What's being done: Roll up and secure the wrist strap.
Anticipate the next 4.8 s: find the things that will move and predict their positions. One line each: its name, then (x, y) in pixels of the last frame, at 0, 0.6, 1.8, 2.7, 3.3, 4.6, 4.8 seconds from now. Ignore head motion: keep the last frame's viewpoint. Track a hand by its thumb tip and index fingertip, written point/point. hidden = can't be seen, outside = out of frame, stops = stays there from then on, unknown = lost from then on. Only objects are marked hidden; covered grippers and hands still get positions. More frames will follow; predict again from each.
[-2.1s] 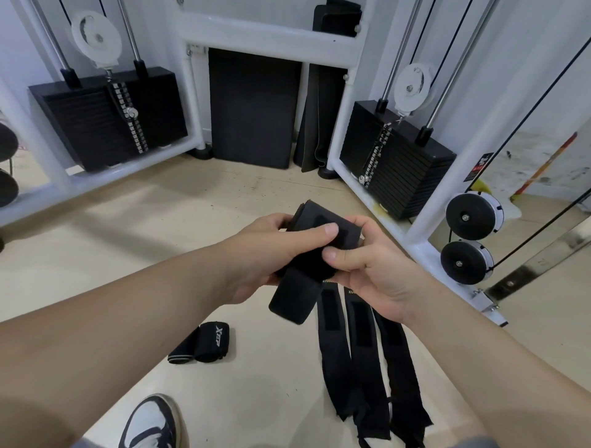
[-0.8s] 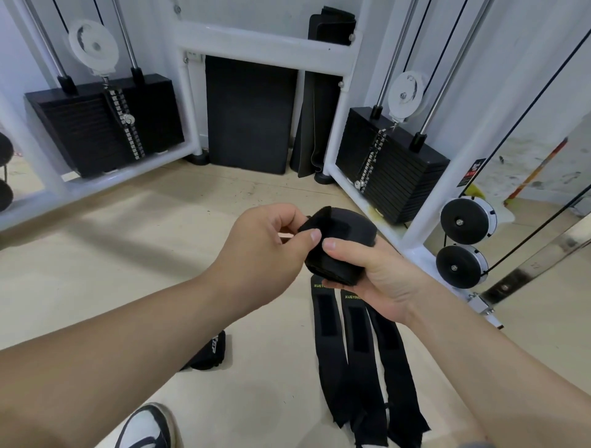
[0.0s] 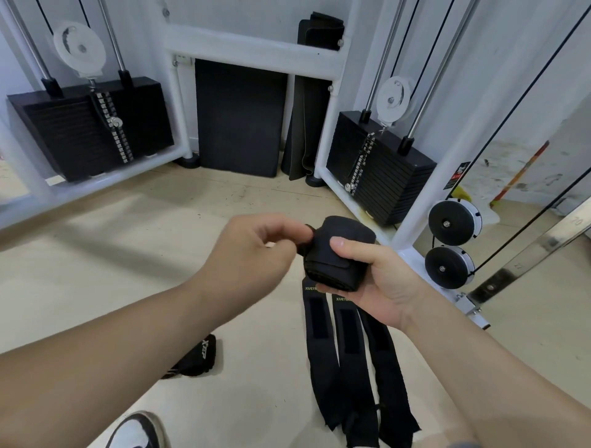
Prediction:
black wrist strap with grey lettering: (338, 252) (323, 256) (313, 263) (273, 331) (233, 360) (237, 342) (240, 343)
left hand: (285, 248)/(311, 240) (289, 248)/(293, 257) (327, 289)/(305, 274) (290, 359)/(276, 338) (253, 379)/(228, 357) (246, 353)/(224, 341) (244, 343)/(227, 345)
right hand: (330, 246)/(317, 236) (332, 255)/(314, 239) (308, 265)/(298, 261) (270, 303)/(264, 314) (241, 350)/(249, 355) (260, 352)/(257, 357) (272, 359)/(267, 365)

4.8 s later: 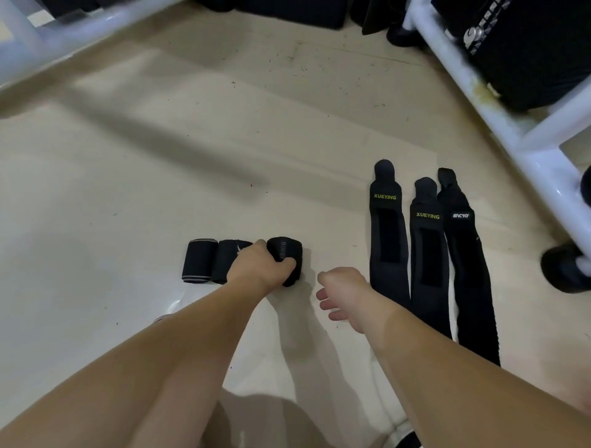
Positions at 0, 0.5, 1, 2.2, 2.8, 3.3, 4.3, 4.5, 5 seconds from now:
black wrist strap with grey lettering: (285, 259) (291, 270) stops
black wrist strap with yellow XUEYING logo: (390, 254) (390, 254) (399, 279) hidden hidden hidden hidden hidden hidden
left hand: (291, 259)/(269, 258) (361, 302)/(354, 299) (374, 300)/(362, 308) (577, 230)/(525, 263) outside outside/(568, 190) (556, 187)/outside unknown
right hand: (327, 285)/(320, 290) (413, 307)/(405, 318) (388, 326)/(384, 337) outside/(497, 329) outside outside/(541, 87) outside/(583, 127) outside/(572, 95) unknown

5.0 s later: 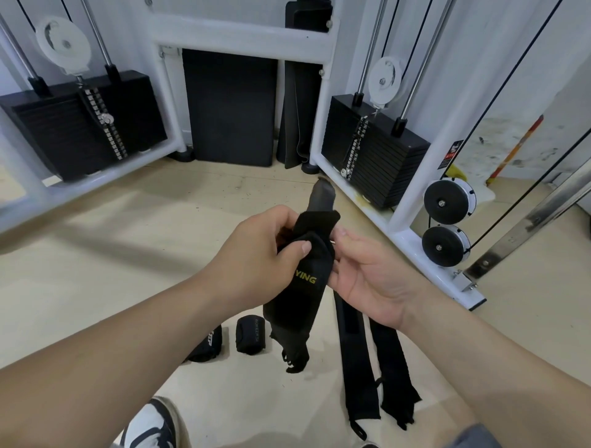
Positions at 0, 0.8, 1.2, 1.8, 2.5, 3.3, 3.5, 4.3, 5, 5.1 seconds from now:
black wrist strap with yellow XUEYING logo: (301, 282) (301, 289) (299, 286) (326, 284) (302, 268) (307, 298) (308, 289) (322, 286) (313, 300) (312, 301)
left hand: (304, 243)/(307, 239) (301, 238)/(297, 235) (306, 231)/(303, 247) (330, 280)/(331, 279) (292, 219)/(301, 231) (308, 246)/(321, 250) (296, 220)/(312, 238) (292, 257)/(321, 255) (314, 256)/(318, 263) (314, 255)/(322, 262)
right hand: (327, 231)/(297, 228) (322, 244)/(296, 246) (314, 245)/(297, 235) (359, 222)/(343, 220) (308, 236)/(300, 245) (302, 250)/(305, 258) (310, 259)/(305, 249) (346, 250)/(334, 266) (320, 263)/(309, 244) (320, 267)/(306, 247)

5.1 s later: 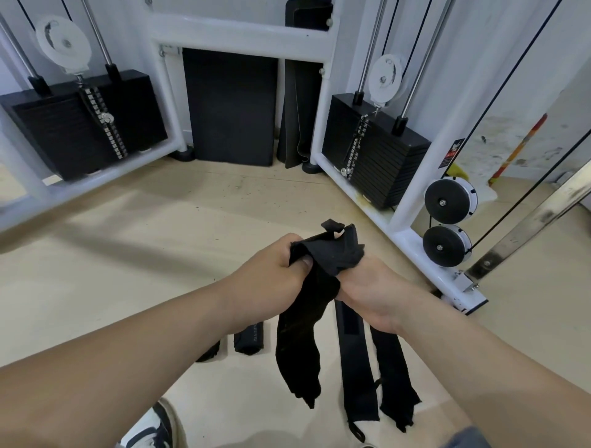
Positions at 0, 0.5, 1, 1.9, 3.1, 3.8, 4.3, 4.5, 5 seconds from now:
black wrist strap with yellow XUEYING logo: (307, 300) (307, 287) (311, 288) (310, 290) (311, 298) (304, 284) (312, 288) (322, 284) (315, 290)
left hand: (309, 254)/(317, 261) (302, 236)/(308, 248) (295, 247)/(308, 245) (292, 231)/(313, 229) (299, 252)/(306, 242) (299, 236)/(309, 237) (307, 238)/(294, 229) (303, 248)/(294, 236) (305, 253)/(323, 251)
right hand: (316, 266)/(302, 246) (318, 244)/(303, 245) (329, 241)/(318, 228) (325, 239)/(319, 229) (317, 245)/(307, 239) (319, 250)/(310, 237) (326, 236)/(319, 230) (329, 232)/(326, 231) (322, 237)/(317, 231)

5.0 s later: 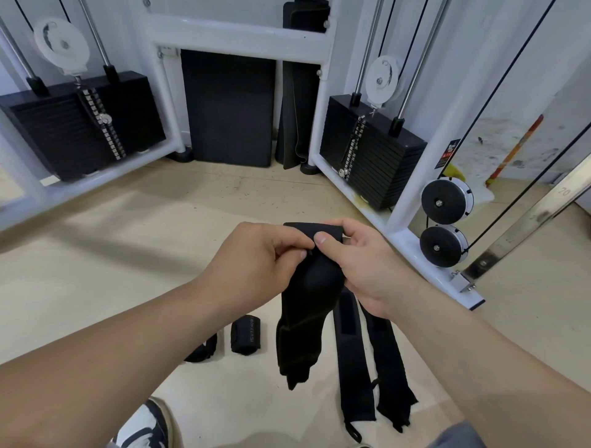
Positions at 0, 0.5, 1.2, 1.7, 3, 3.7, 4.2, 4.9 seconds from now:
black wrist strap with yellow XUEYING logo: (309, 288) (310, 289) (307, 303) (300, 273) (290, 292) (299, 299) (300, 271) (293, 284)
left hand: (299, 251)/(317, 250) (294, 252)/(291, 251) (303, 257)/(309, 253) (295, 236)/(305, 232) (297, 225)/(299, 200) (294, 239)/(291, 197) (289, 209)/(295, 212) (298, 227)/(301, 217)
right hand: (316, 236)/(312, 230) (305, 252)/(301, 234) (313, 251)/(304, 234) (311, 224)/(298, 229) (311, 216)/(294, 227) (312, 220)/(299, 226) (312, 238)/(297, 218) (306, 219)/(276, 238)

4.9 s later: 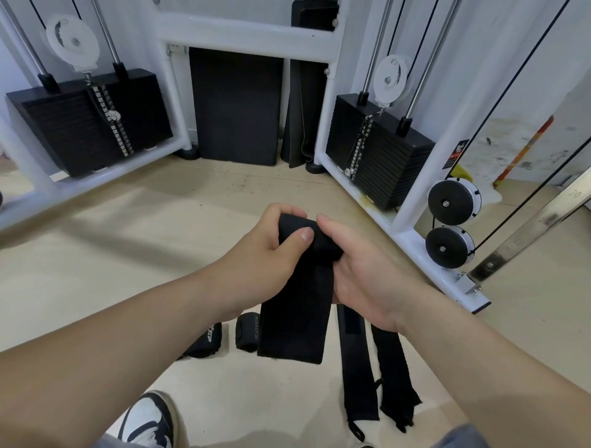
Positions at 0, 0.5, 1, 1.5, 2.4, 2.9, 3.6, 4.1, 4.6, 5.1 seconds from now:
black wrist strap with yellow XUEYING logo: (301, 282) (307, 271) (298, 267) (305, 264) (301, 274) (302, 262) (329, 238) (320, 245) (332, 231) (339, 238)
left hand: (308, 225)/(310, 215) (308, 244)/(311, 229) (310, 218)/(303, 209) (319, 238)/(311, 219) (310, 212)/(307, 224) (321, 230)/(313, 219) (305, 244)/(311, 245) (289, 230)/(308, 231) (322, 244)/(337, 214) (308, 265)/(340, 229)
right hand: (315, 217)/(285, 236) (317, 233)/(310, 226) (307, 255)/(304, 212) (321, 221)/(302, 222) (309, 228)/(300, 223) (324, 234)/(302, 239) (318, 253)/(336, 232) (314, 256)/(351, 245) (322, 235)/(343, 226) (336, 223)/(334, 228)

